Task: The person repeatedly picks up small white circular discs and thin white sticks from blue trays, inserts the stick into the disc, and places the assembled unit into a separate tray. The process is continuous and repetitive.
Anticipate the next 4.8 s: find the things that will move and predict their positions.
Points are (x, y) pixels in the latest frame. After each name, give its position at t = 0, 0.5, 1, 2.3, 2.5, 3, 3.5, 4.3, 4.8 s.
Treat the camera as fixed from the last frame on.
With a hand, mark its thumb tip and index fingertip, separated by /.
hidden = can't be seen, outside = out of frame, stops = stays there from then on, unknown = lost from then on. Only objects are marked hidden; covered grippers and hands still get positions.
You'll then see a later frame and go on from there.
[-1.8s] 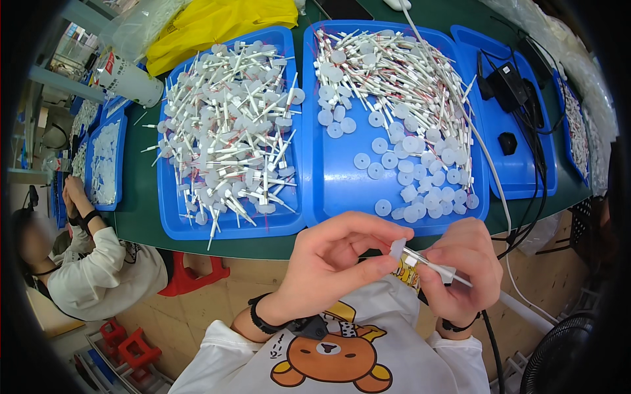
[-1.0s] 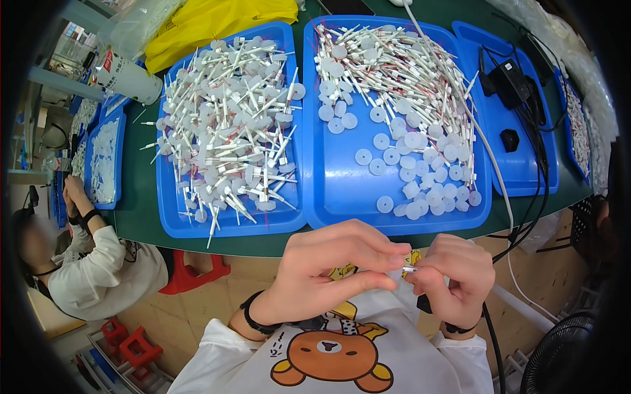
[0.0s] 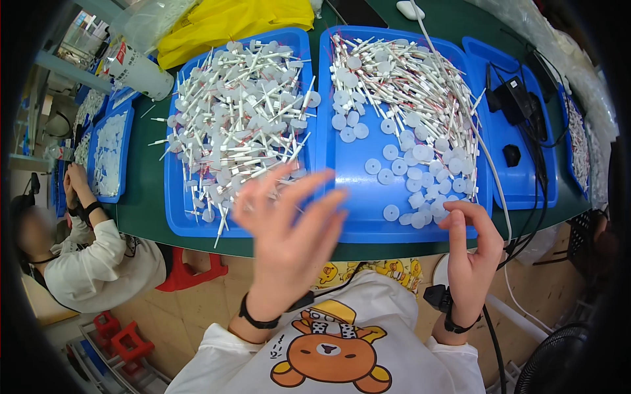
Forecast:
white plastic disc: (391, 213) hidden hidden hidden hidden (383, 207) (383, 205) (380, 202) (379, 199)
left hand: (330, 216)/(337, 193) (384, 219)/(394, 207) (387, 212)/(396, 205) (397, 219)/(402, 205) (393, 214)/(398, 200) (393, 211)/(397, 195) (393, 206)/(392, 187) (390, 203)/(382, 185) (374, 191)/(373, 180)
right hand: (453, 215)/(450, 208) (456, 188)/(459, 178) (449, 190)/(456, 180) (403, 63)/(402, 56) (405, 67)/(399, 57) (409, 81)/(401, 71) (401, 124)/(395, 114) (419, 132)/(419, 127) (423, 151)/(432, 140)

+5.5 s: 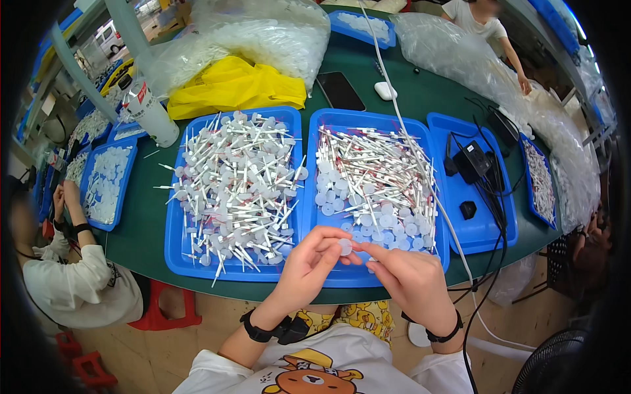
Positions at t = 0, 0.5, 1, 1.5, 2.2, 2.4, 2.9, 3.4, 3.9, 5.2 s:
white plastic disc: (344, 247) (350, 248) (358, 261) (354, 264) (358, 278) (357, 271) hidden hidden hidden hidden
thin white stick with red wire: (371, 260) (371, 261) (371, 262) (363, 264) (366, 277) (366, 272) hidden hidden hidden hidden
white plastic disc: hidden hidden (356, 236) (356, 236) (356, 236) (356, 236) (356, 236) (356, 236) hidden (335, 256)
left hand: (339, 246)/(349, 237) (347, 251)/(353, 238) (357, 272)/(360, 249) (352, 276)/(356, 252) (354, 287)/(358, 270) (357, 281)/(358, 262) (205, 224)/(186, 208) (346, 264)/(354, 245) (357, 244)/(353, 232) (325, 260)/(336, 239)
right hand: (371, 268)/(365, 247) (374, 275)/(361, 253) (370, 272)/(374, 257) (383, 281)/(373, 257) (372, 289)/(370, 282) (369, 282)/(369, 275) (401, 254)/(404, 239) (380, 221)/(377, 214) (370, 213)/(367, 209) (385, 286)/(370, 262)

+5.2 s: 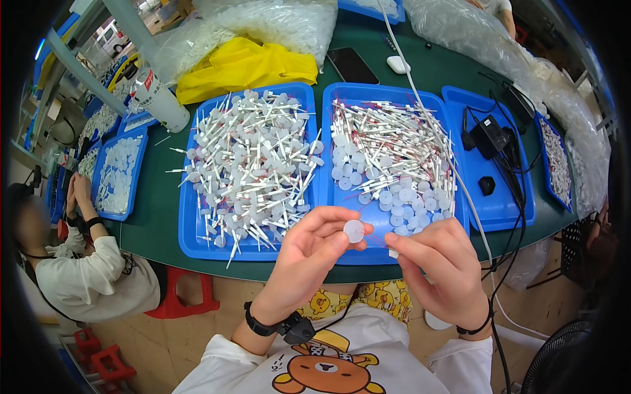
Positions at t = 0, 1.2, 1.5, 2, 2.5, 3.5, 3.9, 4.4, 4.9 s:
white plastic disc: (353, 231) (358, 240) (362, 241) (365, 246) (375, 259) (368, 293) (177, 220) hidden hidden
thin white stick with red wire: (394, 252) (415, 243) (407, 248) (404, 246) (388, 258) (376, 291) (186, 204) hidden hidden
left hand: (343, 235)/(353, 213) (354, 254)/(360, 225) (359, 254)/(363, 226) (359, 259)/(364, 231) (372, 275)/(377, 245) (362, 302)/(368, 282) (186, 225)/(176, 216) (314, 241)/(310, 222) (397, 236)/(394, 222)
right hand: (404, 263)/(389, 236) (410, 261)/(381, 244) (404, 267)/(383, 247) (409, 265)/(384, 246) (393, 270)/(395, 245) (377, 293)/(366, 293) (390, 268)/(386, 250) (410, 237)/(410, 234) (395, 205)/(388, 194)

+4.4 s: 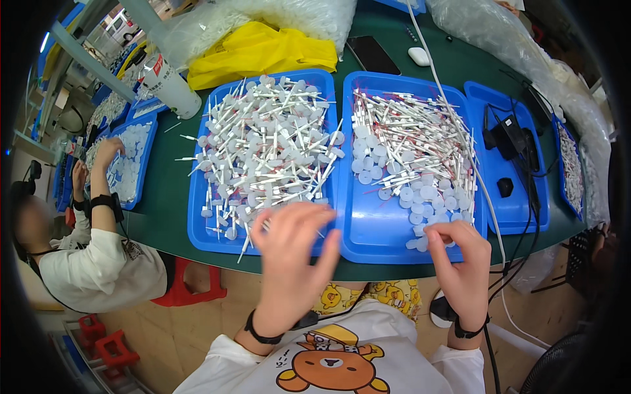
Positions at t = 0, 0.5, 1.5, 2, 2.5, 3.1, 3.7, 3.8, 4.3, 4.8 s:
white plastic disc: hidden hidden (362, 235) (369, 254) (382, 268) (384, 289) (295, 251) (217, 225) hidden hidden
thin white stick with red wire: (398, 181) (397, 183) (427, 244) (412, 259) (398, 272) (397, 286) (324, 240) (233, 212) hidden hidden
left hand: (331, 236)/(328, 217) (415, 234)/(412, 219) (361, 254)/(360, 219) (362, 272)/(368, 238) (377, 286)/(383, 251) (374, 300)/(384, 275) (292, 259)/(277, 239) (229, 235)/(207, 219) (360, 249)/(363, 227) (418, 249)/(415, 238)
right hand: (430, 237)/(430, 233) (415, 201)/(408, 190) (433, 245)/(437, 235) (418, 267)/(419, 257) (402, 278)/(406, 264) (400, 295)/(398, 286) (397, 266)/(400, 241) (415, 254)/(419, 229) (449, 222)/(451, 215) (420, 201)/(407, 193)

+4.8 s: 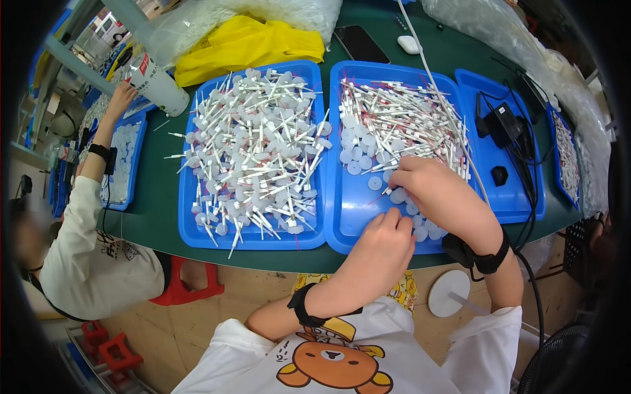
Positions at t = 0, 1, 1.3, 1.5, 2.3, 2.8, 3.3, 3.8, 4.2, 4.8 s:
white plastic disc: hidden (368, 242) (368, 242) (372, 251) (384, 264) (364, 293) hidden hidden hidden hidden
thin white stick with red wire: (390, 188) (417, 223) (410, 255) (409, 255) (399, 264) (375, 288) hidden hidden hidden hidden
white plastic disc: hidden (397, 218) (397, 218) (397, 218) (397, 218) (397, 218) (397, 218) (393, 220) (390, 222) (386, 225)
left hand: (410, 239)/(408, 228) (369, 257)/(371, 228) (361, 260)/(365, 229) (364, 267)/(371, 235) (380, 277)/(384, 258) (359, 296)/(365, 276) (195, 218)/(173, 203) (399, 239)/(402, 219) (398, 228)/(397, 211) (383, 236)/(387, 212)
right hand: (411, 191)/(397, 184) (435, 245)/(429, 214) (425, 274)/(414, 245) (426, 273)/(414, 246) (399, 277)/(404, 262) (378, 293)/(365, 291) (396, 258)/(400, 222) (450, 191)/(454, 182) (414, 172)/(415, 165) (416, 193)/(409, 169)

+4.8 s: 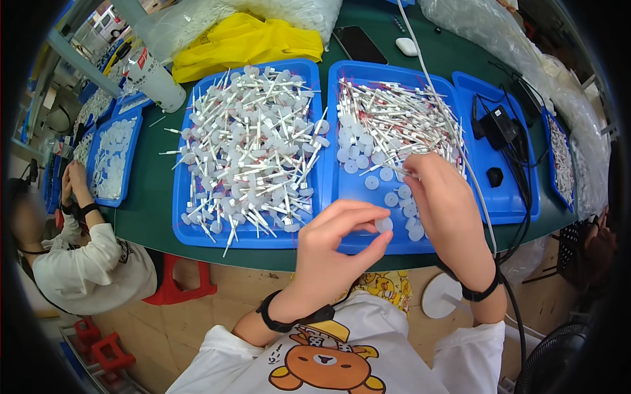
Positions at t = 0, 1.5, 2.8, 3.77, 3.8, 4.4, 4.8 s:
white plastic disc: (384, 225) (386, 265) (392, 283) (350, 267) (325, 257) hidden hidden
thin white stick with red wire: (404, 172) (460, 286) (411, 283) (385, 257) (364, 245) hidden hidden
left hand: (380, 236)/(385, 211) (369, 267)/(388, 247) (380, 297)/(392, 269) (344, 269)/(341, 245) (323, 260)/(313, 236) (309, 229)/(312, 210) (418, 249)/(422, 233)
right hand: (414, 193)/(408, 169) (427, 285)/(444, 270) (396, 296)/(411, 275) (399, 264)/(403, 241) (402, 262)/(412, 231) (438, 241)/(437, 230) (452, 242)/(451, 234)

